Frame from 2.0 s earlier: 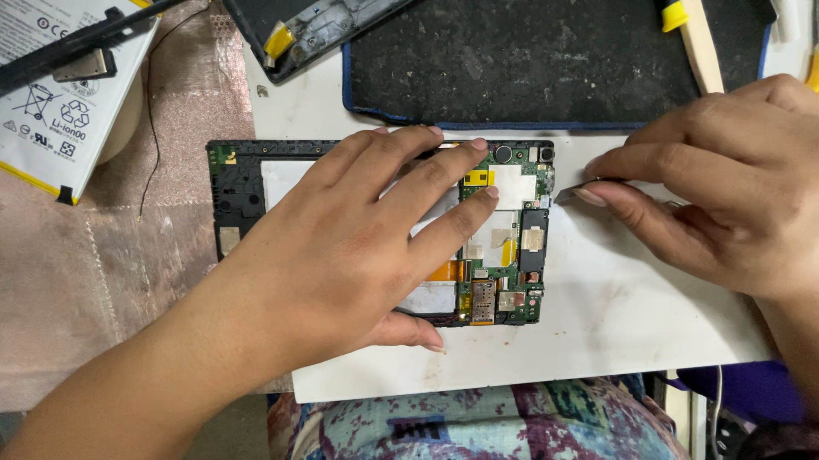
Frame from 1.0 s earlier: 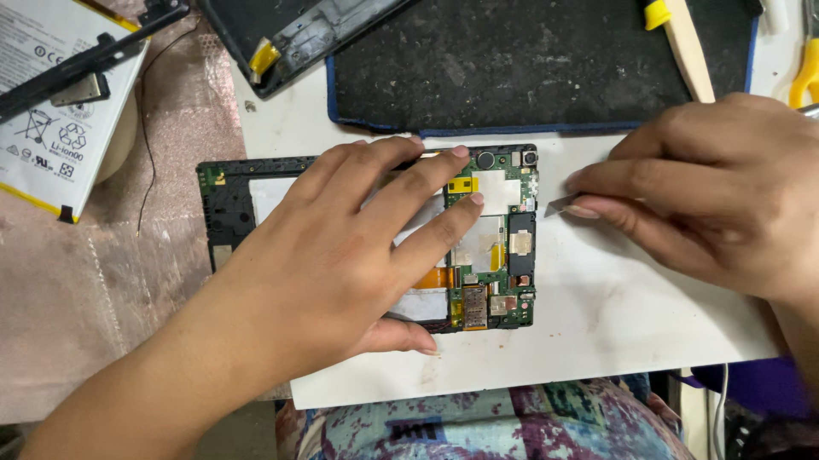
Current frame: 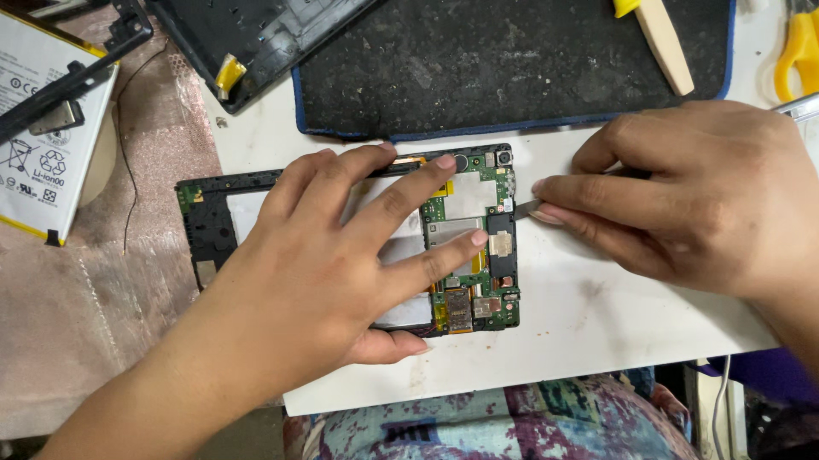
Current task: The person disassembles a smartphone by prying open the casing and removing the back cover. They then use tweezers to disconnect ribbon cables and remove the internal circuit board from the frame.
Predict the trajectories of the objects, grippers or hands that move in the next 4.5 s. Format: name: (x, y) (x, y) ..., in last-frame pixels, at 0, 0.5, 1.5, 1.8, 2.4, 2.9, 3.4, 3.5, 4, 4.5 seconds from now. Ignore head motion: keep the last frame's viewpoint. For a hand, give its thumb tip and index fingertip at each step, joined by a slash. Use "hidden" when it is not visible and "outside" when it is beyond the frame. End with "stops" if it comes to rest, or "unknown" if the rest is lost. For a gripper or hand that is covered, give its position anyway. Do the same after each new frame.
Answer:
opened tablet with exposed circuit board: (351, 250) (351, 250) (347, 249) (344, 252) (362, 270) (401, 306) (428, 309) (430, 310) stops
slim metal utility knife: (535, 207) (536, 206) (521, 192) (519, 196) (563, 177) (555, 244) hidden hidden hidden hidden
left hand: (414, 356)/(466, 245) (419, 349)/(468, 240) (414, 352)/(464, 236) (415, 358)/(465, 244) (452, 347)/(461, 211) (465, 343)/(453, 213) (479, 303)/(448, 197) (479, 295)/(444, 197) (479, 290)/(442, 193) (482, 289)/(439, 195)
right hand: (545, 217)/(546, 191) (548, 230)/(544, 198) (536, 200)/(528, 171) (537, 199)/(526, 175) (587, 196)/(569, 155) (586, 265)/(561, 222) (577, 314)/(540, 258) (583, 293)/(546, 234) (553, 267)/(532, 210) (564, 289)/(522, 221)

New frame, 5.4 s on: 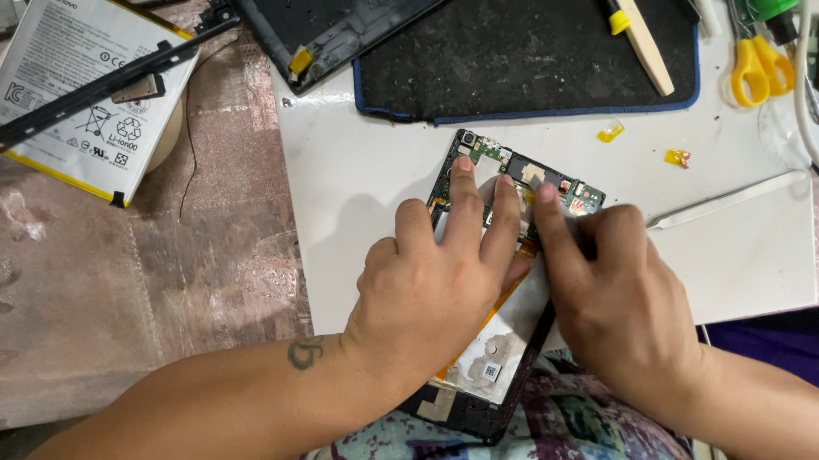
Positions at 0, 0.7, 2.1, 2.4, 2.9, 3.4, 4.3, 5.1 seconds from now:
opened tablet with exposed circuit board: (484, 284) (485, 286) (482, 283) (487, 276) (480, 275) (451, 201) (363, 285) (490, 319)
slim metal utility knife: hidden hidden hidden (631, 167) (637, 170) (769, 149) (673, 229) (646, 239)
left hand: (510, 253)/(503, 179) (515, 258)/(503, 182) (511, 255)/(502, 176) (506, 243)/(495, 156) (516, 223)/(457, 115) (540, 220)/(381, 62) (430, 369)/(477, 378) (549, 348)/(504, 316)
right hand: (569, 263)/(542, 191) (561, 235)/(539, 192) (567, 248)/(542, 191) (573, 224)/(597, 155) (574, 236)/(584, 164) (582, 258)/(598, 111) (662, 176)/(714, 197) (692, 210)/(707, 201)

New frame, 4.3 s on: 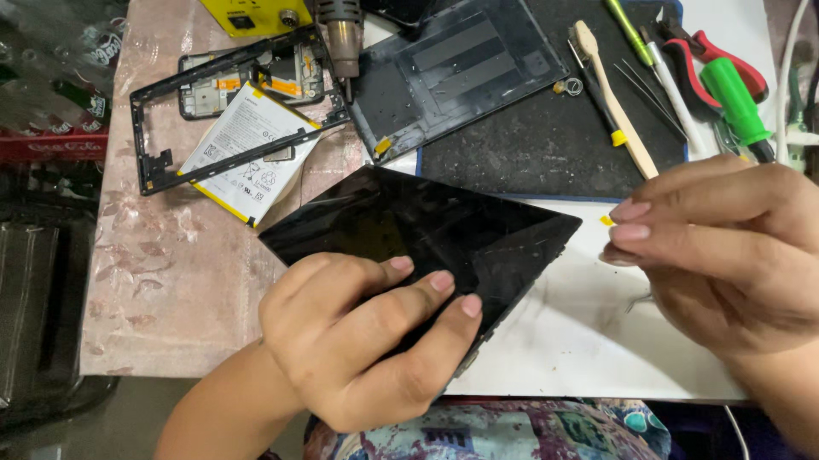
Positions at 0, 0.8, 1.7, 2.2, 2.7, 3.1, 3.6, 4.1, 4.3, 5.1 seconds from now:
opened tablet with exposed circuit board: (420, 256) (484, 276) (478, 270) (479, 270) (480, 270) (479, 269) (481, 265) (455, 251) (424, 239) (442, 239)
slim metal utility knife: (609, 257) (597, 266) (576, 268) (573, 270) (571, 267) (573, 270) (572, 269) (595, 247) (589, 225) (579, 185)
left hand: (451, 315)/(475, 306) (521, 307)/(488, 266) (529, 304)/(495, 228) (535, 311)/(507, 228) (533, 314)/(503, 229) (532, 313)/(502, 224) (537, 308)/(514, 213) (546, 273)/(540, 157) (533, 253)/(514, 130) (522, 326)/(525, 131)
right hand: (605, 228)/(621, 233) (629, 251)/(624, 239) (590, 265)/(591, 247) (586, 264)/(589, 244) (588, 262)/(589, 245) (588, 264)/(588, 246) (588, 265)/(584, 245) (560, 269)/(558, 233) (551, 255)/(546, 220) (594, 199)/(563, 177)

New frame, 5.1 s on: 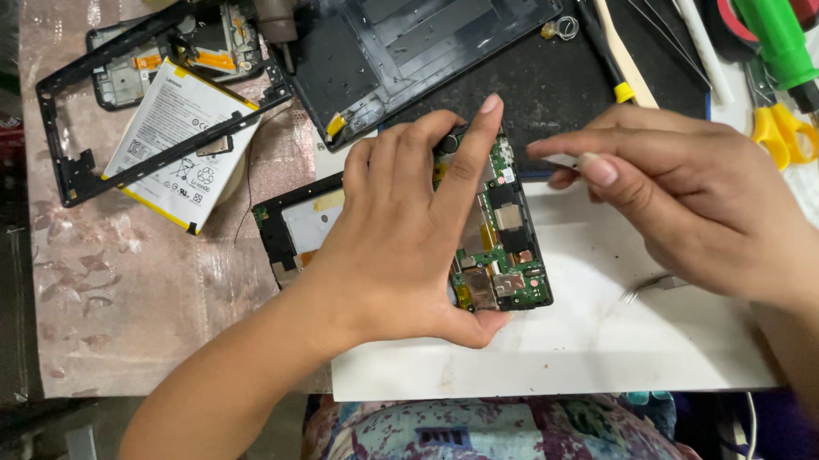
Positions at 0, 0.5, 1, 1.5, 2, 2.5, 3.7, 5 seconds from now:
opened tablet with exposed circuit board: (399, 240) (375, 230) (389, 226) (393, 225) (390, 227) (385, 231) (385, 228) (396, 235)
slim metal utility knife: (566, 161) (570, 223) (548, 246) (529, 251) (527, 252) (520, 254) (667, 234) (589, 245)
left hand: (501, 327)/(488, 105) (474, 312)/(482, 127) (488, 309)/(484, 138) (496, 278)/(487, 154) (492, 278)/(485, 153) (489, 279)/(482, 156) (497, 259)/(498, 173) (500, 256)/(500, 208)
right hand: (583, 178)/(547, 152) (595, 235)/(548, 205) (561, 259)/(532, 237) (541, 262)/(525, 249) (538, 258)/(523, 245) (563, 263)/(528, 248) (540, 271)/(519, 242) (565, 284)/(528, 248)

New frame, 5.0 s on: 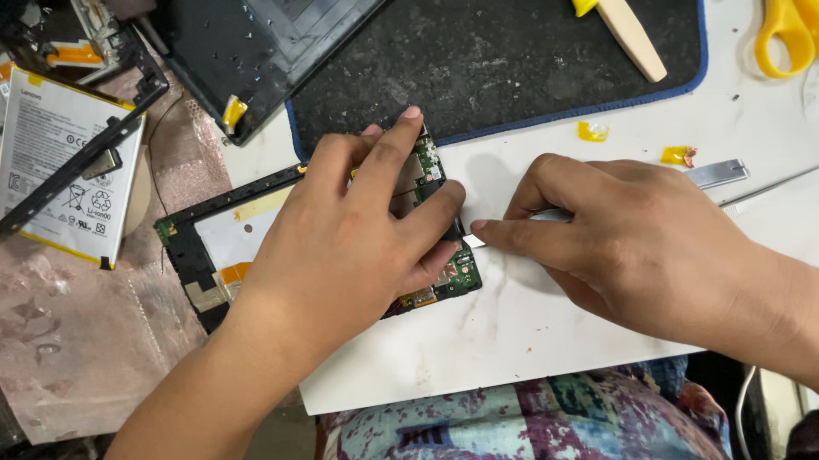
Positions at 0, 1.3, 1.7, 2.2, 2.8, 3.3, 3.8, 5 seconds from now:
opened tablet with exposed circuit board: (320, 245) (300, 247) (303, 250) (308, 246) (306, 247) (302, 249) stops
slim metal utility knife: (563, 215) (664, 240) (667, 206) (548, 228) (539, 224) (531, 224) (658, 190) (668, 210)
left hand: (452, 245)/(445, 188) (445, 270)/(444, 200) (448, 268)/(438, 218) (446, 264)/(438, 218) (446, 264)/(436, 218) (440, 264)/(430, 219) (437, 271)/(431, 216) (432, 293)/(416, 186)
right hand: (538, 263)/(488, 229) (492, 261)/(469, 258) (505, 273)/(475, 249) (525, 260)/(480, 232) (516, 252)/(476, 237) (524, 258)/(471, 238) (493, 255)/(466, 230) (495, 268)/(467, 238)

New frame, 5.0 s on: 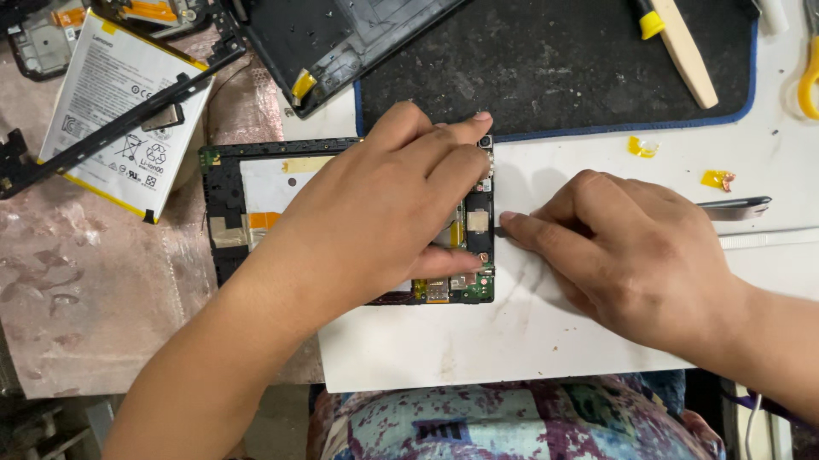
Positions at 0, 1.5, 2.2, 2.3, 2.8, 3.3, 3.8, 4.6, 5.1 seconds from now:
slim metal utility knife: (717, 210) (724, 143) (725, 107) (725, 106) (738, 106) (741, 103) (750, 96) (560, 166) (605, 169)
left hand: (470, 276)/(473, 166) (478, 274)/(477, 163) (485, 272)/(479, 164) (484, 271)/(478, 163) (487, 273)/(476, 167) (483, 274)/(474, 174) (484, 274)/(478, 168) (471, 328)/(481, 127) (458, 330)/(520, 133)
right hand: (532, 259)/(510, 226) (518, 192)/(515, 179) (521, 194)/(517, 174) (522, 192)/(521, 171) (520, 183)/(528, 162) (525, 191)/(535, 169) (537, 181)/(535, 162) (566, 181)/(559, 153) (562, 216)/(568, 137)

